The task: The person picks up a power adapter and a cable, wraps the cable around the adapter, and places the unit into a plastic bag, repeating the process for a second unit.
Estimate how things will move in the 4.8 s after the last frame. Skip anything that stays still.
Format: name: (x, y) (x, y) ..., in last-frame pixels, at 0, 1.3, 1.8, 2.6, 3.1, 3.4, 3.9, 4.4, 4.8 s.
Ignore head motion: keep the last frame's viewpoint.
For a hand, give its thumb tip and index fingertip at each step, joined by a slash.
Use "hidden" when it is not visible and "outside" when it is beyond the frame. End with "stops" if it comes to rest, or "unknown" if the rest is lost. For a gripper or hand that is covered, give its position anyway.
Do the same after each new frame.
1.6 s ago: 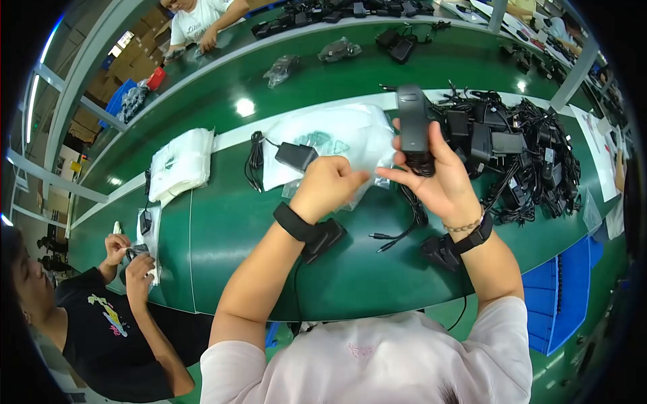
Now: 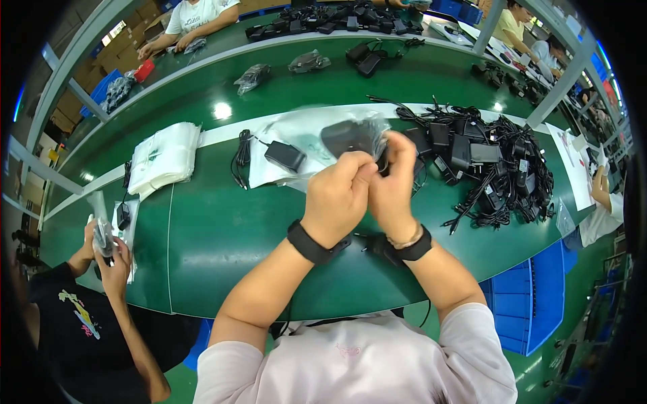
black power adapter with cable: (354, 139) (312, 118) (293, 158) (264, 180) (270, 182) (310, 177) (312, 193) (314, 203) (318, 182)
clear plastic bag: (339, 136) (299, 110) (297, 163) (273, 170) (278, 169) (314, 166) (307, 185) (313, 199) (318, 182)
left hand: (372, 170)/(367, 165) (326, 151)/(314, 134) (300, 168)/(298, 152) (267, 179)/(270, 165) (285, 188)/(278, 160) (285, 180)/(272, 152) (282, 184)/(288, 194) (284, 178)/(289, 175) (262, 177)/(273, 178)
right hand: (370, 151)/(381, 131) (328, 138)/(322, 122) (305, 181)/(300, 159) (313, 179)/(313, 150) (302, 157)/(281, 158) (329, 151)/(322, 147) (312, 164)/(297, 174) (320, 185)/(308, 182) (329, 136)/(314, 136)

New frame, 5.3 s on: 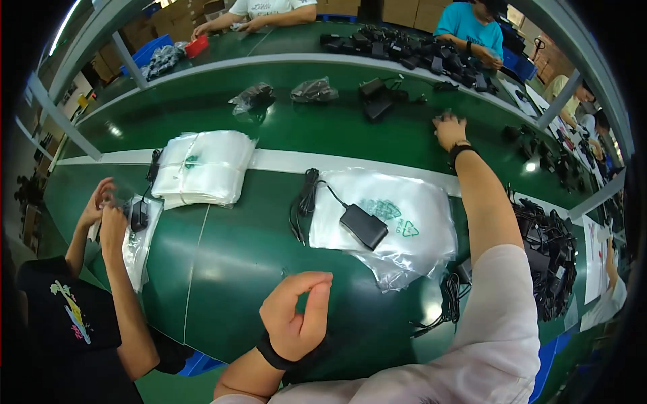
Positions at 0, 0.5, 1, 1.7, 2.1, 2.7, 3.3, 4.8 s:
black power adapter with cable: (445, 120) (417, 119) (373, 119) stops
clear plastic bag: (445, 120) (417, 119) (373, 119) stops
black power adapter with cable: (378, 106) (388, 100) (400, 263) (321, 257) (360, 277) (320, 274) (347, 288) (533, 234)
left hand: (320, 283)/(319, 273) (327, 285)/(328, 277) (407, 289)/(398, 235) (340, 287)/(356, 231) (374, 282)/(376, 244) (353, 281)/(323, 243) (370, 301)/(359, 262) (433, 238)/(422, 216)
right hand: (443, 121)/(437, 110) (396, 111)/(394, 88) (433, 287)/(436, 200) (417, 253)/(411, 216) (399, 267)/(398, 229) (387, 290)/(397, 252) (394, 265)/(375, 262) (536, 238)/(523, 214)

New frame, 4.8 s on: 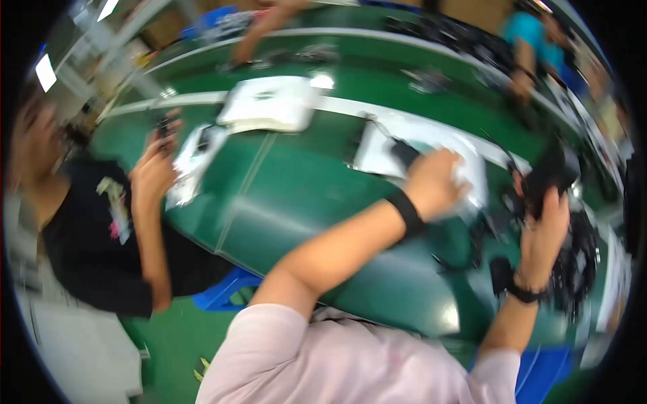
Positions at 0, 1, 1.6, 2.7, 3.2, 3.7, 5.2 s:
black power adapter with cable: (549, 177) (580, 183) (519, 228) (459, 230) (451, 196) (427, 185) (404, 120)
clear plastic bag: (430, 151) (461, 174) (456, 216) (425, 178) (422, 189) (415, 165) (400, 126)
left hand: (466, 184)/(459, 161) (460, 177)/(444, 174) (460, 221)/(444, 218) (464, 226)/(460, 220) (471, 234)/(472, 233) (448, 225)/(459, 216) (443, 214)/(436, 214)
right hand: (553, 185)/(543, 169) (586, 199)/(572, 180) (506, 238)/(510, 223) (460, 233)/(463, 210) (468, 211)/(489, 179) (441, 213)/(436, 205) (423, 152)/(431, 120)

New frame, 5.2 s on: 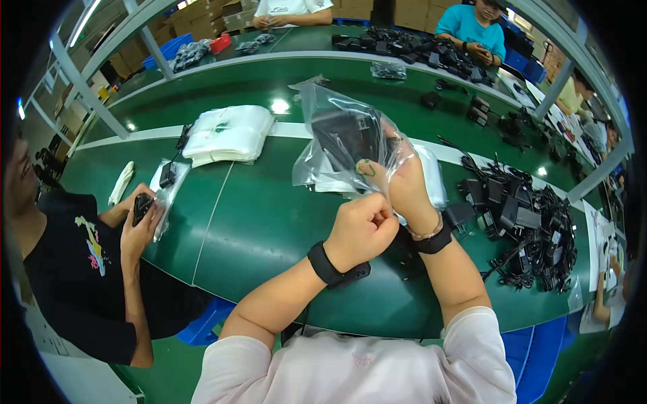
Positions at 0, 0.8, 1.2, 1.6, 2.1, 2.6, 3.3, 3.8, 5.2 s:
black power adapter with cable: (346, 136) (325, 177) (326, 184) (308, 175) (303, 176) (317, 184) (341, 195) (339, 202) hidden
clear plastic bag: (344, 141) (337, 177) (332, 186) (319, 174) (321, 162) (341, 164) (344, 185) (344, 190) hidden
left hand: (395, 215)/(388, 216) (344, 187)/(346, 173) (346, 199)/(345, 185) (330, 189)/(329, 171) (320, 185)/(317, 165) (344, 201)/(334, 166) (327, 192)/(324, 189) (331, 194)/(329, 192) (289, 194)/(287, 188)
right hand: (366, 162)/(371, 132) (352, 179)/(350, 163) (351, 181)/(347, 168) (352, 188)/(344, 163) (365, 171)/(368, 152) (350, 174)/(337, 162) (354, 180)/(339, 182) (358, 187)/(342, 182) (383, 105)/(382, 88)

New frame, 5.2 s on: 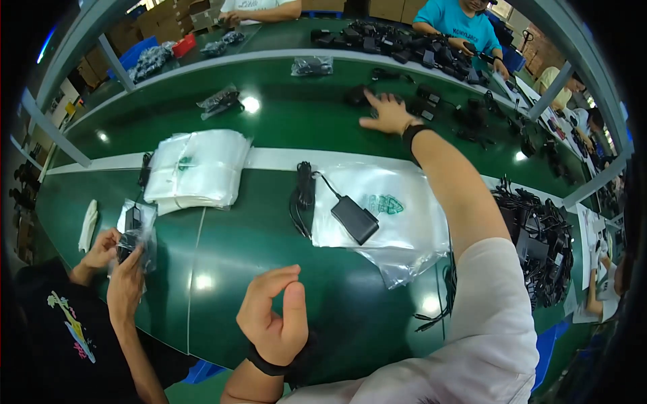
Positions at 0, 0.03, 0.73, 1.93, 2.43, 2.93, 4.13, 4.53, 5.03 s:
black power adapter with cable: (421, 110) (421, 110) (477, 167) (340, 267) (387, 281) (382, 297) (372, 287) (506, 245) (610, 234)
clear plastic bag: hidden hidden hidden hidden hidden hidden (457, 253) (457, 253) (414, 207)
left hand: (297, 281)/(292, 272) (295, 283)/(292, 276) (379, 297)/(372, 269) (338, 252)/(317, 218) (391, 276)/(379, 244) (377, 287)/(361, 249) (390, 285)/(366, 253) (473, 271)/(462, 218) (432, 206)/(419, 199)
right hand: (380, 114)/(379, 94) (379, 109)/(379, 88) (495, 127)/(482, 128) (432, 298)/(413, 290) (409, 266)/(411, 243) (397, 293)/(403, 267) (409, 292)/(395, 258) (495, 242)/(516, 199) (604, 234)/(598, 202)

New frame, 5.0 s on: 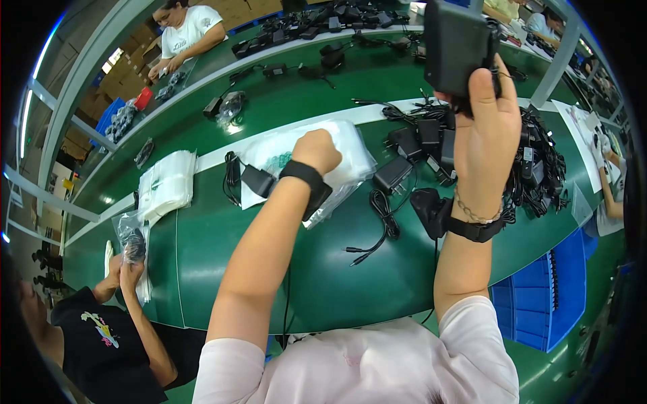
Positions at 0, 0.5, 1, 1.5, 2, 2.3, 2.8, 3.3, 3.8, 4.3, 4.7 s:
black power adapter with cable: (458, 50) (481, 57) (343, 151) (326, 199) (313, 162) (297, 136) (252, 172) (247, 174) (238, 193) (223, 196) (231, 204)
clear plastic bag: (308, 157) (319, 159) (289, 170) (280, 176) (264, 145) (235, 127) (216, 185) (231, 177) (239, 192) (225, 193) (225, 198)
left hand: (337, 151)/(325, 148) (316, 142)/(306, 153) (338, 194)/(314, 199) (299, 181)/(297, 192) (323, 187)/(316, 181) (318, 181)/(312, 171) (302, 192)/(297, 184) (214, 178)/(203, 163) (253, 200)/(254, 183) (239, 199)/(236, 184) (250, 203)/(245, 186)
right hand: (485, 68)/(478, 47) (508, 76)/(495, 54) (376, 141)/(353, 145) (337, 207)/(343, 177) (328, 164)/(321, 152) (318, 133)/(308, 120) (267, 168)/(267, 145) (264, 171)/(263, 147) (261, 195)/(257, 179) (262, 181)/(266, 155) (258, 189)/(251, 179)

